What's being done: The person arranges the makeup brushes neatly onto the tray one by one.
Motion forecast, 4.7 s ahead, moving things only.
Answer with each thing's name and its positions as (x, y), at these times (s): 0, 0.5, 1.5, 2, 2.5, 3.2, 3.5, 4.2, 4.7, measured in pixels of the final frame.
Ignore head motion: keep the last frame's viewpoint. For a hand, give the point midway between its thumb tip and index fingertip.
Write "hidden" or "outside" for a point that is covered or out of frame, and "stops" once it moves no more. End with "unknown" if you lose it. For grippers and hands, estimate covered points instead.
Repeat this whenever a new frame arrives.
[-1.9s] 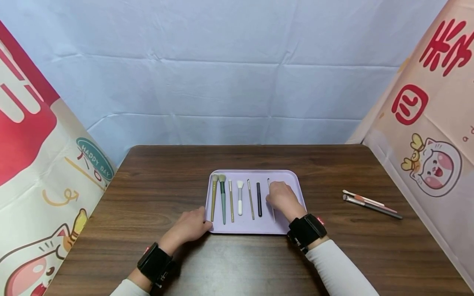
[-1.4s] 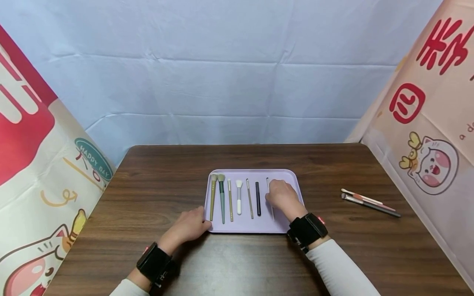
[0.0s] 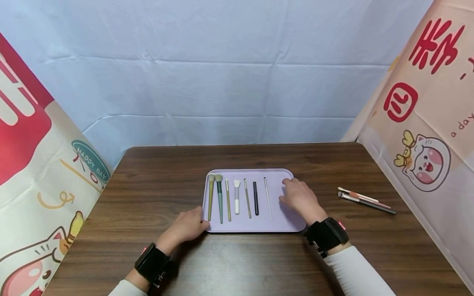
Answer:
right hand: (288, 190) (294, 191) (314, 195) (330, 199) (345, 200) (361, 203) (365, 204) (370, 206) (370, 205)

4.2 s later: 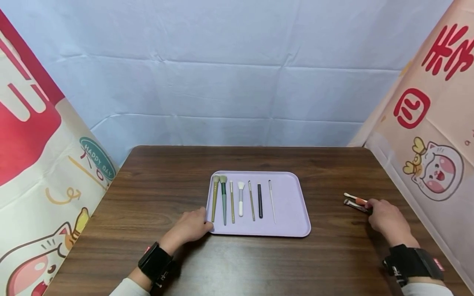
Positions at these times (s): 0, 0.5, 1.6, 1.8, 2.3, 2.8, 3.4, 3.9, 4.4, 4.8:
dark gray makeup brush with silver ferrule: (370, 212) (370, 212) (364, 210) (363, 209) (357, 210) (351, 208) (339, 207) (328, 206) (317, 205) (308, 205)
right hand: (377, 213) (377, 212) (370, 209) (369, 209) (364, 207) (357, 206) (345, 204) (334, 205) (322, 203) (312, 203)

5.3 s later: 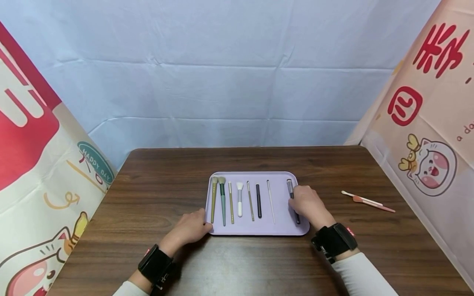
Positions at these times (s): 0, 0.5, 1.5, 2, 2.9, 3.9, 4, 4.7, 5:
dark gray makeup brush with silver ferrule: (293, 201) (287, 201) (281, 202) stops
right hand: (299, 203) (293, 203) (287, 202) (286, 203) (285, 204) (295, 199) (296, 197) (311, 197) (320, 197)

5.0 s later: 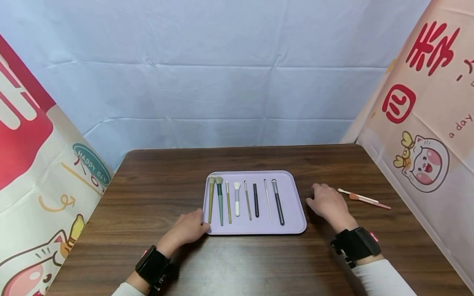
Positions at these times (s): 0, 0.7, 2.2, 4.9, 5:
right hand: (317, 195) (335, 199) (373, 206) stops

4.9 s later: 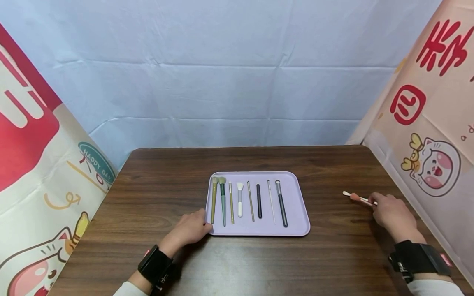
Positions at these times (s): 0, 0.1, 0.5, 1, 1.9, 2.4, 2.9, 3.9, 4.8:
coral pink makeup brush: (373, 206) (372, 206) (368, 204) (363, 203) (349, 202) (336, 199) (323, 197) (300, 197) (291, 200)
right hand: (381, 207) (380, 207) (375, 206) (369, 204) (355, 200) (342, 200) (328, 201) (305, 202) (298, 204)

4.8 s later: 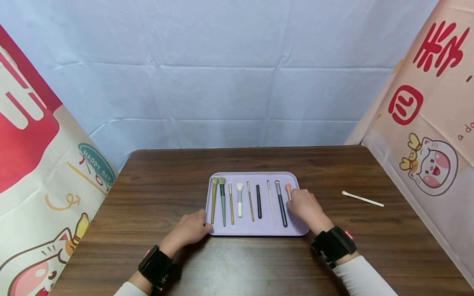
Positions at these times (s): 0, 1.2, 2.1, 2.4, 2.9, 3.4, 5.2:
right hand: (297, 204) (296, 206) (311, 194) (322, 194) (341, 196) (358, 198) unknown

